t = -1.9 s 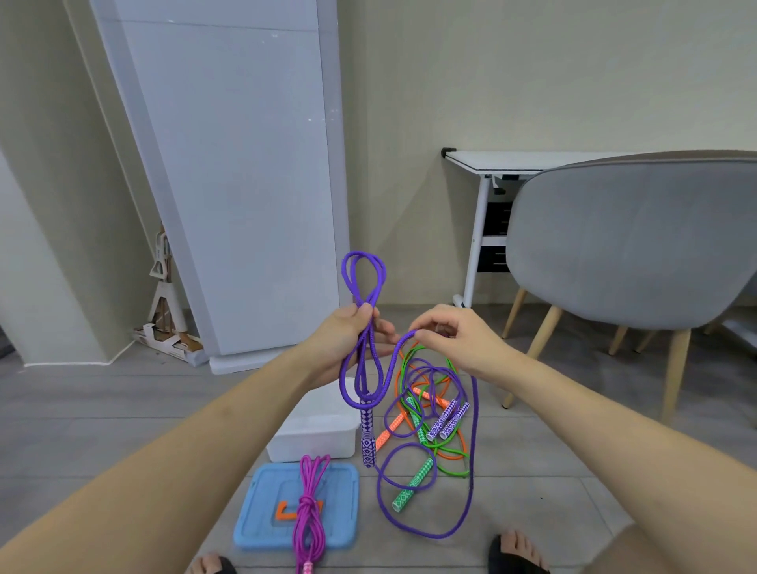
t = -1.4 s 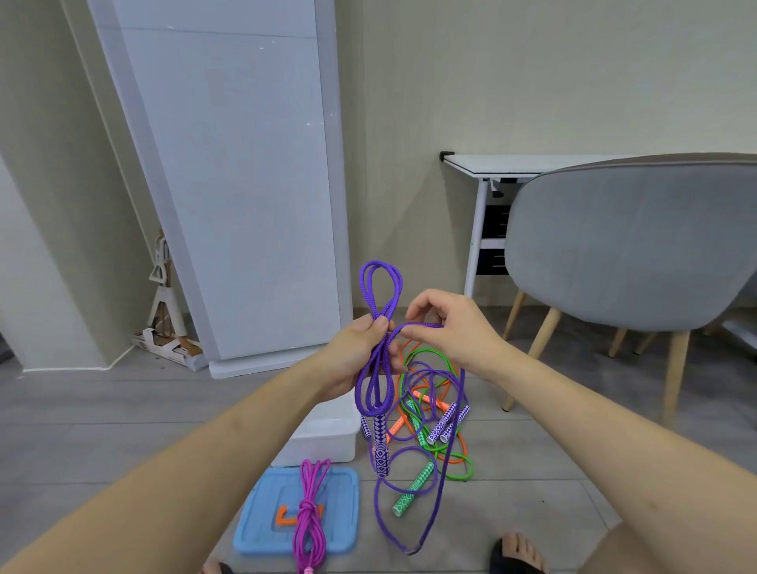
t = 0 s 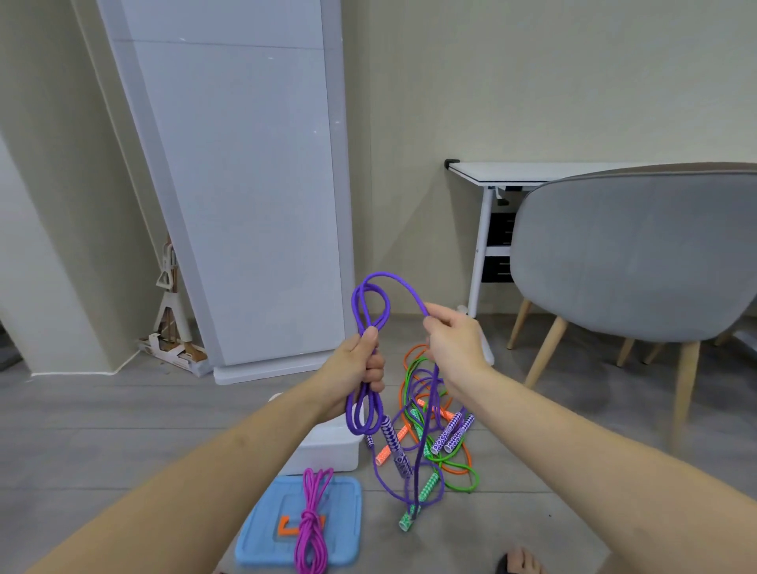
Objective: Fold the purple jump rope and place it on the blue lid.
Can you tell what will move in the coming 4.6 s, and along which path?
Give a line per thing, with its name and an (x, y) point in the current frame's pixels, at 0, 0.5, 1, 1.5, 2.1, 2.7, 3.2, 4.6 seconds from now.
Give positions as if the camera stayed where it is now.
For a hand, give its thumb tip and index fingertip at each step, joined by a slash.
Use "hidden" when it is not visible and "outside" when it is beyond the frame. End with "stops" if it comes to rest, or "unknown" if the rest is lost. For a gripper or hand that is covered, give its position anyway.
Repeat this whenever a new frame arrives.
purple jump rope: (371, 367) (375, 360) (371, 363) (310, 330) (319, 336) (372, 369) (376, 388) (359, 355)
left hand: (376, 327)/(373, 348) (380, 324)/(389, 337) (381, 325)/(387, 338) (284, 276)/(300, 287) (315, 283)/(329, 297) (385, 329)/(404, 353) (376, 406)/(361, 405) (359, 300)/(371, 316)
right hand: (431, 324)/(417, 302) (409, 335)/(397, 320) (385, 338)/(400, 333) (411, 359)/(411, 369) (409, 348)/(404, 350) (389, 346)/(390, 337) (415, 357)/(414, 351) (404, 316)/(392, 305)

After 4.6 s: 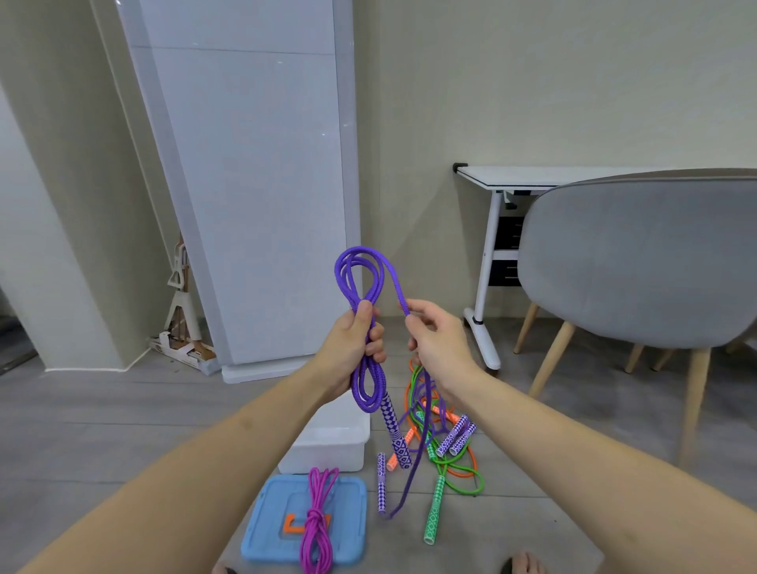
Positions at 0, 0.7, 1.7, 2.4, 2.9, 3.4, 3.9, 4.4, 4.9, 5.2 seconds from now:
purple jump rope: (368, 355) (373, 355) (307, 333) (334, 337) (332, 338) (362, 359) (367, 364) (370, 333) (397, 412) (374, 387)
left hand: (368, 300)/(380, 316) (377, 310)/(391, 323) (299, 279)/(307, 293) (328, 283)/(337, 298) (335, 286)/(345, 300) (384, 324)/(388, 341) (392, 324)/(391, 345) (383, 290)/(394, 319) (399, 397)/(393, 395) (378, 364)/(374, 390)
right hand: (413, 318)/(401, 306) (397, 333)/(383, 319) (434, 353)/(429, 361) (417, 302)/(407, 302) (388, 364)/(379, 371) (390, 353)/(396, 346) (392, 345)/(409, 338) (422, 345)/(440, 367) (416, 355)/(429, 365) (399, 348)/(396, 362)

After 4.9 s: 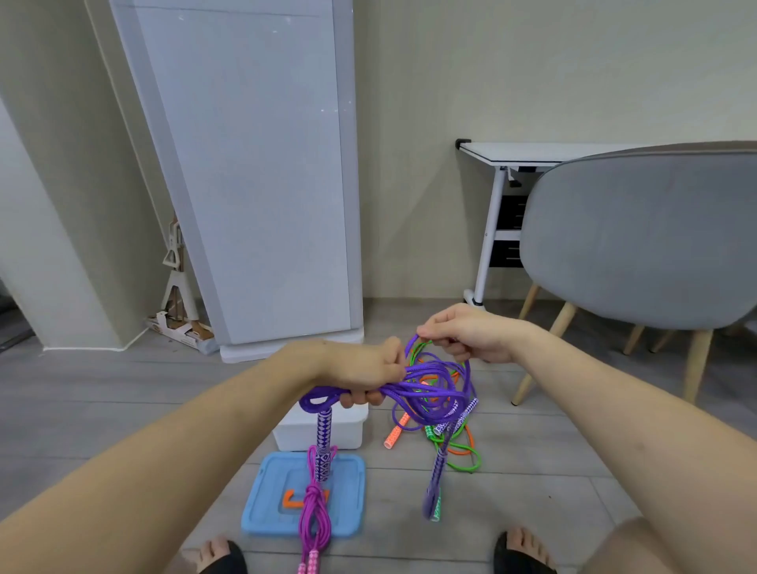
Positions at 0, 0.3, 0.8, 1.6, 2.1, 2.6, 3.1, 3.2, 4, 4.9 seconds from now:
purple jump rope: (396, 391) (372, 366) (362, 323) (388, 369) (366, 349) (398, 393) (368, 341) (360, 332) (385, 306) (381, 306)
left hand: (398, 375)/(392, 374) (377, 342)/(372, 369) (366, 295)/(365, 317) (386, 329)/(374, 366) (363, 341)/(363, 349) (403, 375)/(394, 387) (350, 346)/(358, 340) (340, 335)/(347, 330) (388, 261)/(395, 296) (370, 261)/(389, 306)
right hand: (416, 334)/(429, 343) (398, 326)/(395, 340) (395, 344)/(381, 349) (395, 338)/(397, 353) (392, 356)/(401, 377) (409, 370)/(433, 378) (395, 345)/(399, 362) (395, 341)/(399, 358) (401, 313)/(401, 317) (376, 342)/(382, 316)

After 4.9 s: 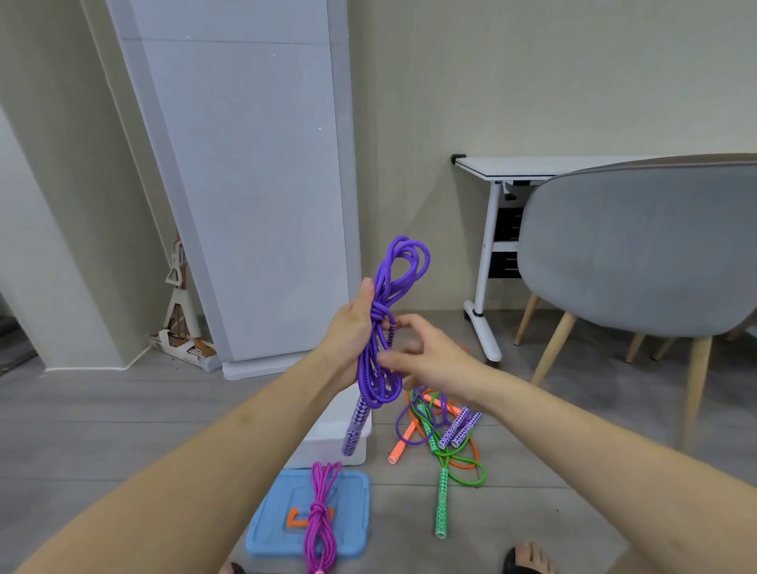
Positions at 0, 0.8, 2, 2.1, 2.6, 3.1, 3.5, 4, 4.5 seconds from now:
purple jump rope: (382, 322) (378, 319) (377, 318) (380, 319) (386, 316) (397, 333) (397, 335) (383, 331) (393, 336)
left hand: (371, 278)/(389, 321) (374, 281)/(376, 307) (365, 284)/(373, 311) (370, 282)/(375, 310) (375, 273)/(378, 306) (393, 290)/(395, 325) (396, 290)/(415, 331) (370, 280)/(378, 313) (385, 296)/(390, 317)
right hand: (377, 357)/(383, 331) (400, 337)/(396, 310) (407, 335)/(416, 320) (404, 341)/(411, 327) (405, 369)/(398, 360) (439, 298)/(432, 294) (432, 312)/(424, 309) (400, 359)/(384, 369) (407, 319)/(398, 328)

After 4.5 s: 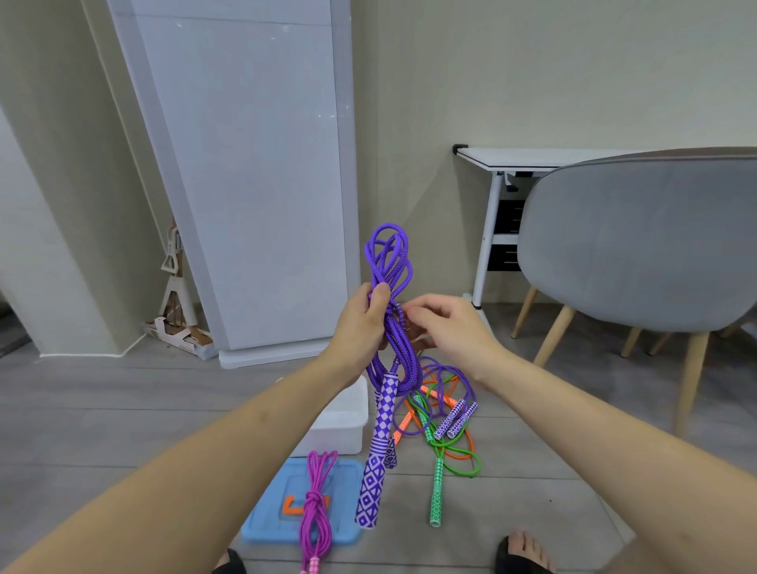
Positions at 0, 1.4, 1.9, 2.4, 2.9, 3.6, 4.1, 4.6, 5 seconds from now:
purple jump rope: (393, 325) (439, 328) (445, 330) (443, 342) (450, 363) (461, 323) (455, 343) (390, 356) (358, 411)
left hand: (385, 285)/(390, 307) (435, 415)/(440, 388) (402, 420)/(400, 405) (399, 435)/(399, 426) (391, 408)/(371, 403) (418, 398)/(417, 398) (415, 424)/(417, 398) (346, 445)/(358, 413) (330, 515)/(326, 495)
right hand: (407, 309)/(398, 317) (489, 244)/(478, 268) (496, 248)/(494, 271) (465, 263)/(469, 272) (498, 307)/(523, 322) (527, 239)/(517, 260) (505, 249)/(490, 265) (398, 330)/(399, 327) (348, 382)/(347, 384)

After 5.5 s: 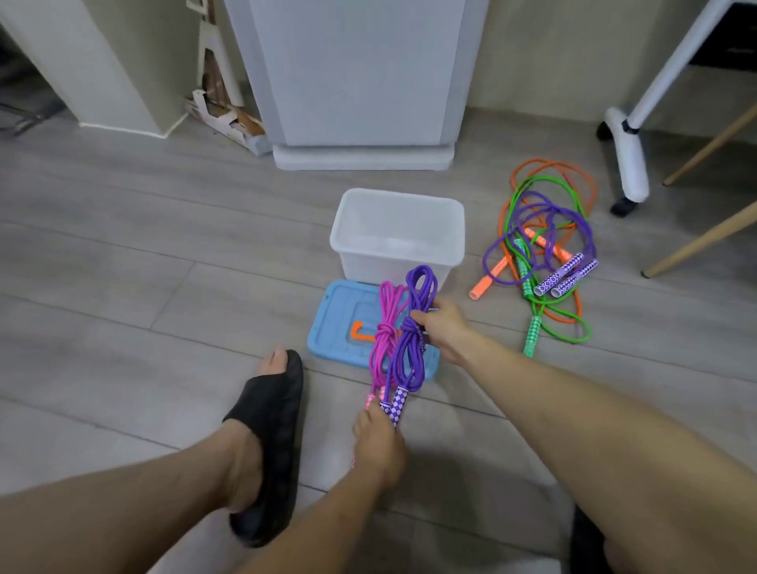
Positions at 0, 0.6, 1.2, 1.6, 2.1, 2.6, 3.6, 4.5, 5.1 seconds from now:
purple jump rope: (412, 337) (410, 354) (409, 348) (401, 337) stops
purple jump rope: (549, 245) (549, 245) (549, 245) (549, 245) (549, 245) (553, 240) (752, 236) outside outside
left hand: (390, 432)/(375, 406) (399, 429)/(376, 389) (395, 399)/(386, 382) (445, 347)/(438, 330) (488, 316)/(485, 307) (495, 297)/(493, 293) (748, 58)/(740, 72) outside/(654, 9) outside/(721, 43)
right hand: (414, 322)/(411, 313) (409, 326)/(418, 327) (436, 340)/(430, 329) (502, 324)/(493, 317) (550, 310)/(551, 306) (556, 289)/(558, 283) (705, 265)/(727, 209) outside outside

